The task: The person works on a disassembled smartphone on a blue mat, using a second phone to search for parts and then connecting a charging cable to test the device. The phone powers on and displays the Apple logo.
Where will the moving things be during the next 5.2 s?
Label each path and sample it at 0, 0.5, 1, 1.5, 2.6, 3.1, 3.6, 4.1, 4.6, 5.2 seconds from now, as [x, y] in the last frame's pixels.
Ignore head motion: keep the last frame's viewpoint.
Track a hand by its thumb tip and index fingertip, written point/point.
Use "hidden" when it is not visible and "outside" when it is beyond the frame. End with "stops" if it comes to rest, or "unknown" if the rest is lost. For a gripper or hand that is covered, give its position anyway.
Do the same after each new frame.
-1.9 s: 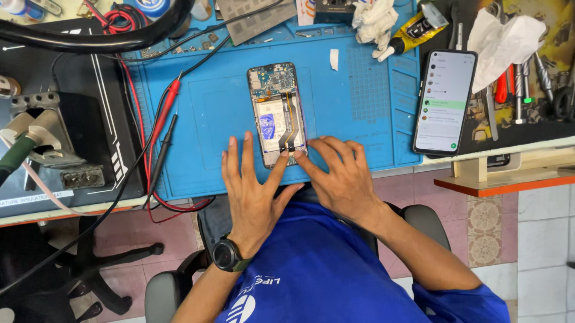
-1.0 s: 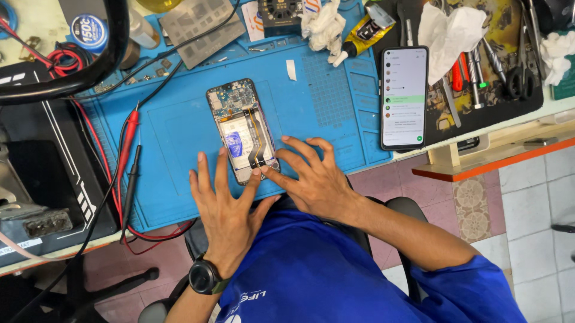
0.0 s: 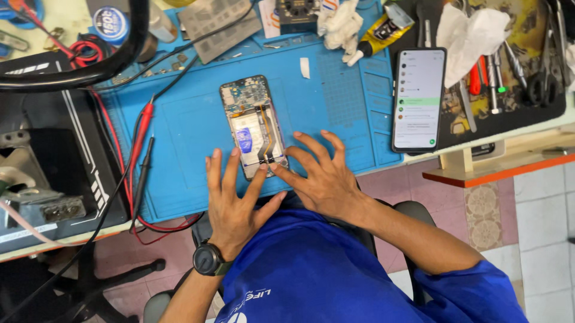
left hand: [283, 191]/[264, 167] [280, 185]/[266, 163] [286, 186]/[270, 159] [297, 190]/[272, 159] [294, 183]/[275, 158] [294, 183]/[275, 158] [302, 189]/[275, 158] [307, 186]/[280, 158] [287, 188]/[276, 164] [286, 186]/[265, 156]
right hand: [291, 184]/[272, 167] [289, 179]/[276, 160] [328, 173]/[312, 159] [464, 155]/[464, 134] [442, 150]/[444, 130] [443, 150]/[443, 128] [462, 153]/[493, 132] [411, 150]/[413, 134] [302, 167]/[277, 155] [309, 162]/[277, 159]

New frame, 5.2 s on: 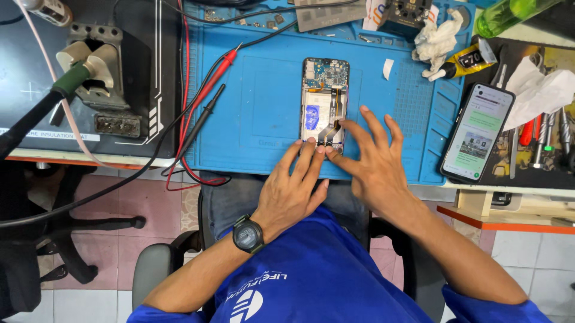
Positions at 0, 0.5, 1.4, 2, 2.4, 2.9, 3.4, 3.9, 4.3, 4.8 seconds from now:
left hand: [326, 181]/[320, 147] [326, 183]/[318, 149] [330, 181]/[331, 153] [332, 180]/[334, 153] [332, 180]/[334, 153] [334, 181]/[334, 153] [334, 181]/[335, 151] stops
right hand: [355, 166]/[327, 153] [351, 171]/[327, 149] [357, 167]/[345, 145] [354, 131]/[356, 126] [348, 127]/[356, 127] [349, 125]/[351, 123] [355, 152]/[353, 137] [351, 168]/[344, 146] [358, 170]/[343, 148] [358, 162]/[347, 143]

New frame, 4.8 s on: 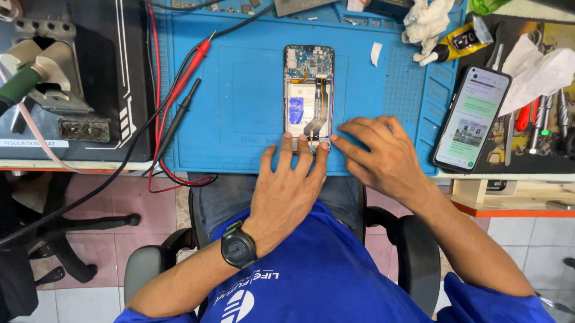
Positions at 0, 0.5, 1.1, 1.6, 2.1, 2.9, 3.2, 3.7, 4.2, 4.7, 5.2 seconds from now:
right hand: [347, 156]/[335, 136] [352, 147]/[334, 127] [358, 124]/[333, 118] [359, 110]/[335, 95] [358, 83]/[337, 70] [347, 106]/[328, 91] [355, 97]/[336, 79] [358, 102]/[338, 77] [347, 109]/[332, 80] [345, 110]/[331, 86] [346, 121]/[334, 98]

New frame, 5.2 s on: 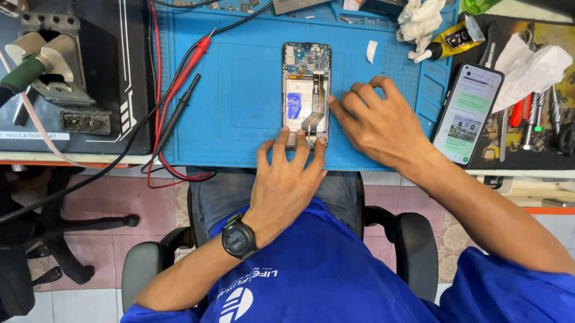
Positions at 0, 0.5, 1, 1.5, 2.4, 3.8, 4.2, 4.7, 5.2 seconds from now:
right hand: [343, 117]/[331, 95] [339, 144]/[327, 124] [341, 145]/[327, 134] [344, 154]/[329, 139] [347, 151]/[330, 139] [345, 159]/[327, 143] [345, 158]/[328, 138] [351, 156]/[332, 137] [341, 158]/[326, 140]

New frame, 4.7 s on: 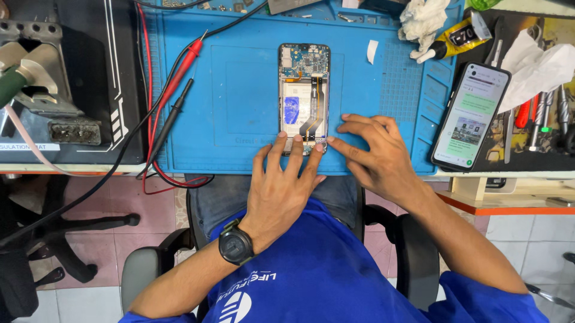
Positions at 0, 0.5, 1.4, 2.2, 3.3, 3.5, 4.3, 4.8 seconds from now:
left hand: [320, 176]/[318, 144] [322, 175]/[315, 149] [323, 176]/[312, 149] [310, 160]/[303, 147] [305, 164]/[314, 144] [306, 164]/[315, 142] [305, 164]/[311, 146] [306, 164]/[314, 148]

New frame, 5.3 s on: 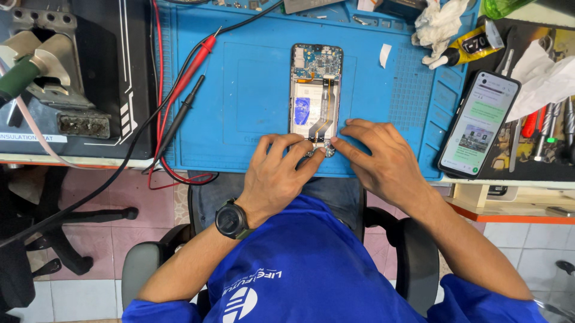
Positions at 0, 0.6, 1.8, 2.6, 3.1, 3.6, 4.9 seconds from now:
left hand: [310, 165]/[321, 151] [330, 171]/[327, 145] [330, 173]/[327, 143] [329, 173]/[325, 144] [328, 177]/[323, 146] [326, 186]/[321, 154] [329, 187]/[331, 151]
right hand: [355, 161]/[334, 140] [349, 158]/[330, 144] [359, 136]/[338, 122] [369, 85]/[347, 72] [355, 145]/[340, 124] [345, 160]/[333, 144] [349, 151]/[331, 143]

